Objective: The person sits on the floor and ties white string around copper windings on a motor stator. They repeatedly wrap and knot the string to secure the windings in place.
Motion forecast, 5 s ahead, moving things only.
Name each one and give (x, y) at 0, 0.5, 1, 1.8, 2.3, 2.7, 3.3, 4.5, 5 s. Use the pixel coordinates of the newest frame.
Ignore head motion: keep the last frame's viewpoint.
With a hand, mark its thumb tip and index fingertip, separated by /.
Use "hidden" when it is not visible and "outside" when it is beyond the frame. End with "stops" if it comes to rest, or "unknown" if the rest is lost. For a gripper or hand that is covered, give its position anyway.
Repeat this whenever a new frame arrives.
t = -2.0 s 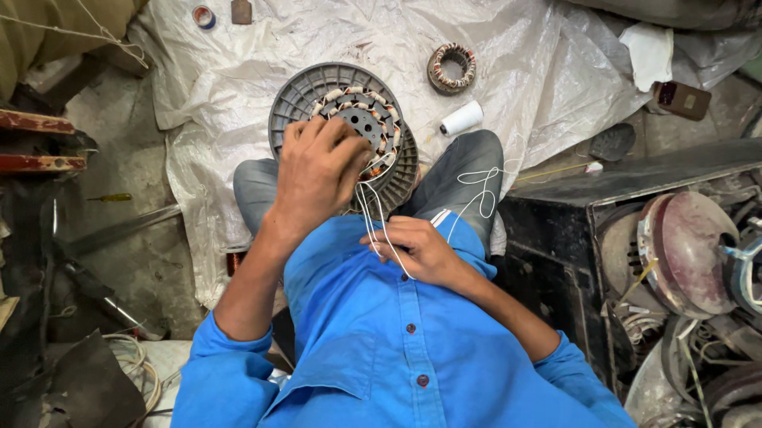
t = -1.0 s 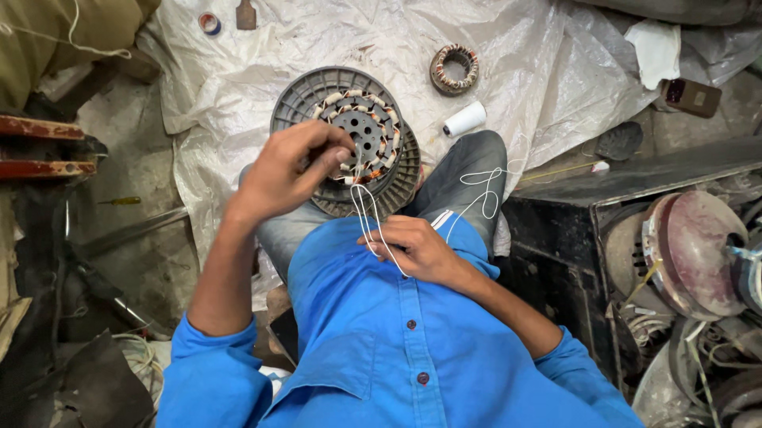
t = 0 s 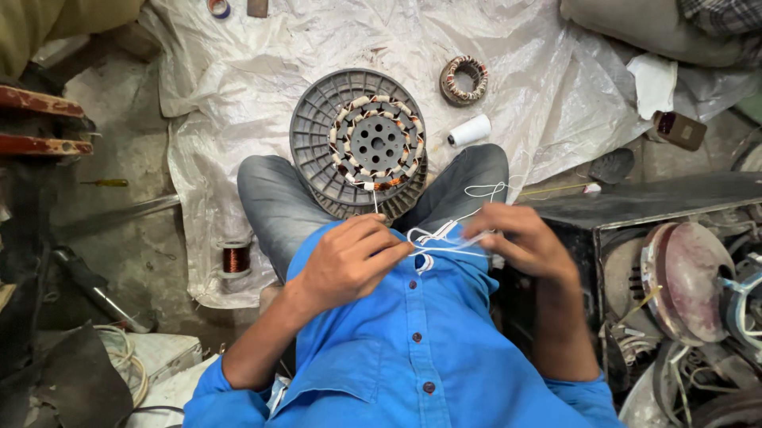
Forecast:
white string: (431, 244) (373, 220) (439, 234) (362, 205) (374, 224) (321, 196) (339, 206) (368, 225) (352, 231)
left hand: (399, 261)/(407, 250) (399, 264)/(401, 251) (390, 251)/(390, 242) (256, 219)/(267, 210) (384, 283)/(382, 250) (118, 182)/(100, 174) (125, 201)/(149, 208) (354, 237)/(352, 232) (392, 247)/(391, 240)
right hand: (476, 239)/(467, 230) (401, 262)/(383, 233) (497, 240)/(494, 233) (463, 213)/(461, 207) (402, 255)/(400, 245) (455, 203)/(455, 192) (442, 214)/(445, 205) (428, 209)/(431, 197) (447, 191)/(423, 180)

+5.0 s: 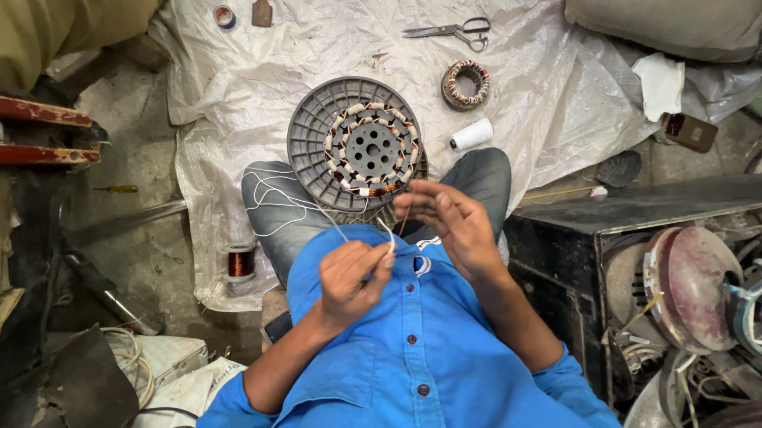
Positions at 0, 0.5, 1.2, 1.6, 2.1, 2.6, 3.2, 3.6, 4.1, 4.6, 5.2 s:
white string: (351, 235) (360, 228) (355, 209) (293, 196) (290, 197) (285, 199) (284, 197) (272, 197) (274, 197) (273, 195) (271, 187)
left hand: (391, 252)/(389, 245) (418, 253)/(415, 252) (379, 221)/(370, 218) (383, 218)/(360, 212) (368, 211)/(361, 209) (366, 212)/(360, 206) (362, 208)/(355, 203) (366, 203)/(369, 190) (364, 206)/(374, 194) (364, 201)/(367, 190) (354, 197)/(353, 197)
right hand: (446, 195)/(423, 184) (451, 184)/(433, 171) (400, 241)/(400, 228) (414, 202)/(418, 194) (402, 186)/(408, 182) (399, 186)/(407, 182) (404, 187)/(413, 186) (397, 163)/(400, 164) (395, 166)/(397, 165) (391, 158)/(396, 155) (395, 166)/(401, 163)

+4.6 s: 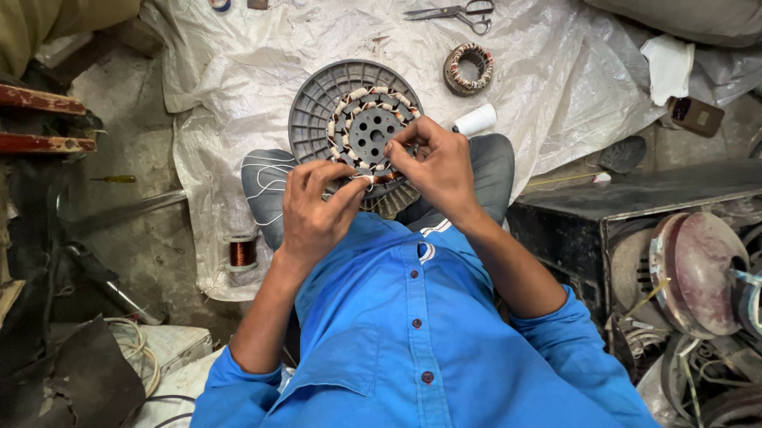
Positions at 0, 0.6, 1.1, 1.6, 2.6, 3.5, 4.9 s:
white string: (269, 184) (266, 177) (272, 184) (275, 188) (276, 183) (287, 188) (348, 190)
left hand: (362, 191)/(365, 179) (352, 186)/(351, 187) (369, 185)/(369, 175) (377, 188)/(374, 173) (374, 214)/(387, 205) (371, 209)/(366, 206) (378, 210)/(379, 190)
right hand: (390, 146)/(395, 143) (394, 155)/(400, 151) (398, 159)/(404, 151) (396, 159)/(393, 150) (388, 173)/(389, 159) (387, 185)/(385, 168) (413, 180)/(408, 181)

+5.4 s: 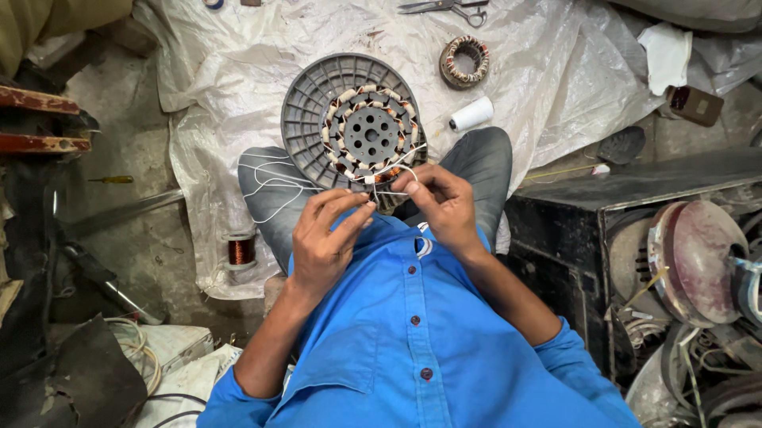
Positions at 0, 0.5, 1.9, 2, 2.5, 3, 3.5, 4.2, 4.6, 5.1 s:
white string: (371, 190) (382, 207) (377, 186) (402, 189) (369, 207) (338, 218) (321, 206) (356, 195) (412, 180) (364, 186)
left hand: (370, 223)/(372, 205) (394, 232)/(402, 211) (383, 239)/(390, 225) (359, 226)/(363, 215) (395, 231)/(399, 212) (376, 210)/(386, 198) (352, 219)/(365, 207) (376, 193)/(371, 170) (360, 205)/(371, 193) (357, 210)/(372, 203)
right hand: (412, 187)/(405, 187) (375, 256)/(359, 237) (412, 186)/(410, 165) (484, 151)/(483, 116) (386, 252)/(350, 263) (428, 202)/(425, 202) (379, 210)/(380, 201) (454, 200)/(437, 198) (594, 136)/(587, 133) (405, 219)/(398, 209)

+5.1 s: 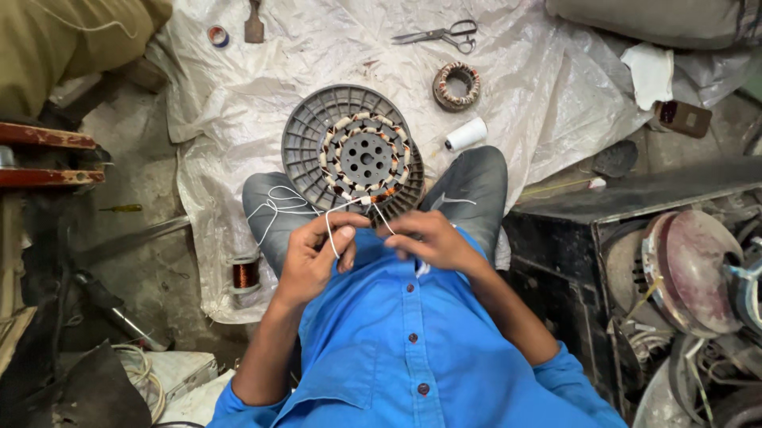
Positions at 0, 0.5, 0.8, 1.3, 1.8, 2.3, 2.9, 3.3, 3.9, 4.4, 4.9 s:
white string: (357, 208) (387, 208) (383, 208) (352, 214) (415, 196) (423, 191) (418, 193) (399, 186) (390, 178) (398, 184) (387, 185)
left hand: (349, 232)/(364, 225) (346, 231)/(362, 229) (332, 226)/(351, 223) (344, 243)/(355, 242) (327, 241)/(342, 239) (305, 256)/(325, 247) (356, 216)/(369, 205) (357, 174)/(357, 157) (366, 222)/(366, 209) (366, 220)/(364, 208) (365, 221)/(371, 205)
right hand: (398, 239)/(392, 229) (478, 179)/(509, 140) (451, 227)/(440, 228) (407, 226)/(410, 198) (552, 149)/(584, 132) (635, 135)/(627, 136) (384, 228)/(375, 217) (385, 224)/(385, 217) (381, 204)/(378, 194) (386, 216)/(384, 210) (378, 193)/(380, 184)

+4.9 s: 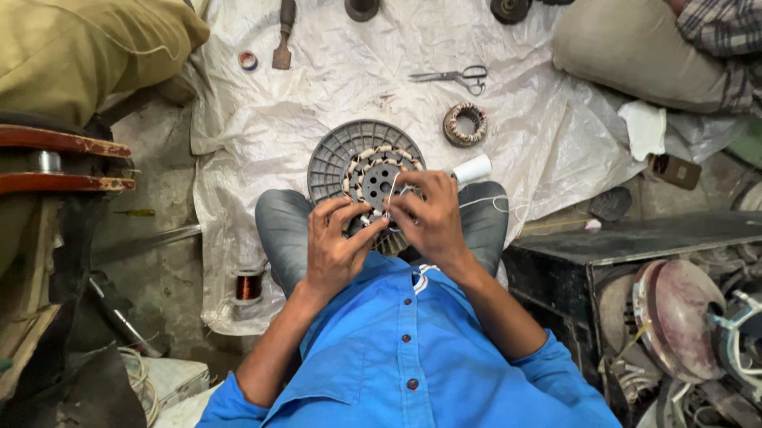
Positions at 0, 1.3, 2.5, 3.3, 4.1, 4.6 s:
white string: (399, 202) (404, 229) (373, 252) (404, 251) (408, 239) (450, 217)
left hand: (375, 234)/(383, 219) (376, 231)/(380, 216) (356, 215)/(361, 203) (364, 282)/(375, 265) (376, 260)/(374, 239) (386, 258)/(382, 251)
right hand: (390, 209)/(393, 200) (383, 253)/(380, 245) (377, 296)/(368, 286) (467, 208)/(463, 199) (453, 217)/(449, 210) (398, 259)/(392, 248)

